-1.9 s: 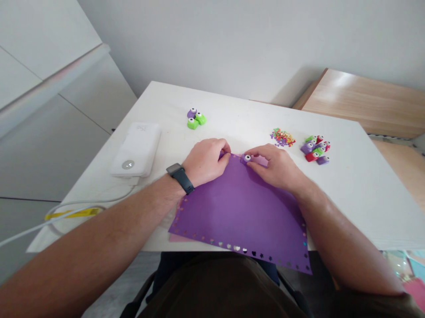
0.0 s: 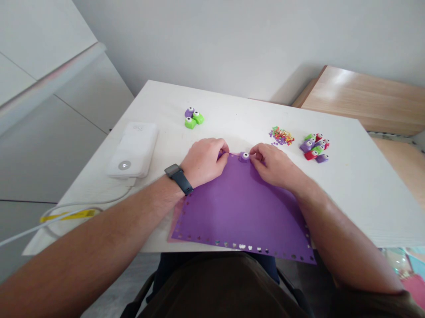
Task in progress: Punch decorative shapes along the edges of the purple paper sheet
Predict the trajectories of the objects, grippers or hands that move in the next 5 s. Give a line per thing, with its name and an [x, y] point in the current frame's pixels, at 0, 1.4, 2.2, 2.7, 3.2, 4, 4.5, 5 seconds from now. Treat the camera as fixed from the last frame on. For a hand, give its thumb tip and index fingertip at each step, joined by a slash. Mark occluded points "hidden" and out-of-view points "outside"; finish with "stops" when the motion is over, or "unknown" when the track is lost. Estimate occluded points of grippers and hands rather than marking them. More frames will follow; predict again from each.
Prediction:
left hand: [227, 154]/[227, 155] [226, 154]/[227, 155] [227, 154]/[227, 155] [227, 154]/[227, 155] [227, 154]/[227, 155] [227, 154]/[227, 155] [228, 151]/[230, 143] [234, 163]/[250, 156]
right hand: [254, 158]/[250, 157] [252, 161]/[244, 154] [253, 158]/[244, 153] [253, 158]/[245, 154] [254, 158]/[244, 154] [254, 161]/[241, 160] stops

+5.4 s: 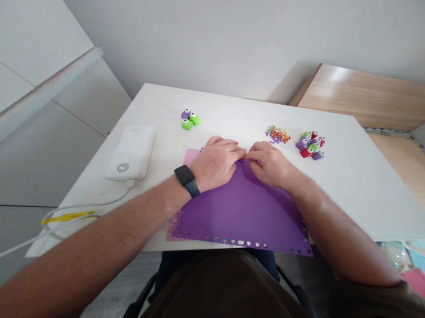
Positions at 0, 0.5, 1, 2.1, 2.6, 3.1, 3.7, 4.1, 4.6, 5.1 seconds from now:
purple craft punch: [241, 159] [240, 156] [242, 155] [273, 137] [274, 136] [274, 136] [260, 145] [259, 146] hidden hidden
left hand: [234, 162]/[245, 159] [230, 161]/[242, 147] [231, 162]/[235, 149] [231, 163]/[232, 152] [232, 164]/[232, 153] [232, 164]/[231, 153] [234, 166]/[232, 155] [234, 167]/[233, 155] [234, 168]/[231, 159] [234, 168]/[231, 161]
right hand: [251, 160]/[238, 161] [250, 159]/[238, 157] [246, 158]/[237, 152] [275, 126]/[273, 140] [275, 126]/[275, 140] [279, 122]/[274, 139] [259, 140]/[263, 149] [257, 146]/[258, 146] [250, 156]/[247, 153] [250, 160]/[243, 160]

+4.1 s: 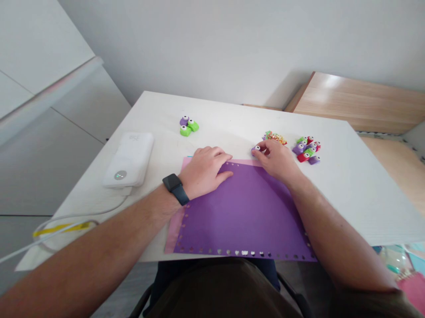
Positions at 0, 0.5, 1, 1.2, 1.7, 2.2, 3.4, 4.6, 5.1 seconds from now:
purple craft punch: [256, 151] hidden hidden hidden hidden hidden [257, 152] [266, 144] [300, 166]
left hand: [232, 172]/[231, 161] [232, 173]/[229, 164] [232, 173]/[229, 166] [232, 174]/[230, 169] [232, 174]/[230, 171] [232, 174]/[230, 171] [232, 174]/[229, 169] [226, 164]/[224, 165] [226, 164]/[225, 165]
right hand: [255, 151]/[256, 151] [248, 161]/[245, 158] [248, 166]/[241, 165] [251, 166]/[241, 165] [251, 168]/[237, 165] [248, 161]/[243, 161] [280, 140]/[279, 139] [264, 146]/[267, 142] [297, 167]/[300, 166]

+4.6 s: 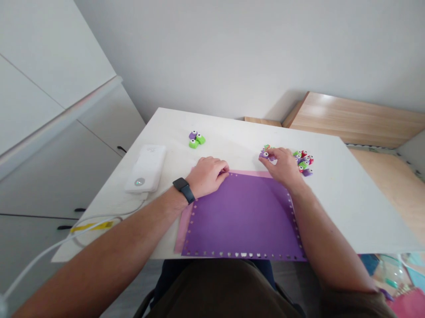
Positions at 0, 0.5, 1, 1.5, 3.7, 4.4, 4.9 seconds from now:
purple craft punch: [264, 156] [296, 177] hidden hidden hidden hidden hidden
right hand: [263, 158]/[265, 155] [292, 178]/[295, 177] [285, 172]/[282, 169] [274, 161]/[267, 160] [279, 133]/[274, 140] stops

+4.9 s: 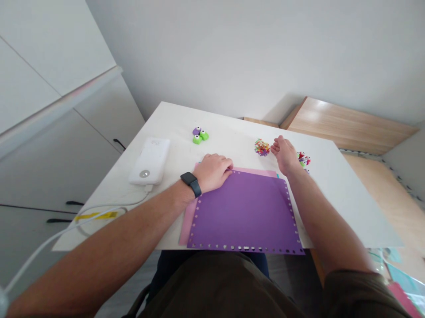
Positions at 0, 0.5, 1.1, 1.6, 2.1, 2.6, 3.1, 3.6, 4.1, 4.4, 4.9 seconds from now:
right hand: [279, 134]/[275, 141] [272, 137]/[264, 147] [272, 132]/[262, 142] [267, 134]/[258, 143] [269, 133]/[260, 141] [274, 133]/[265, 145] [290, 126]/[274, 138] [295, 125]/[273, 138] [253, 121]/[239, 130] [212, 138]/[213, 130] [197, 131]/[198, 127]

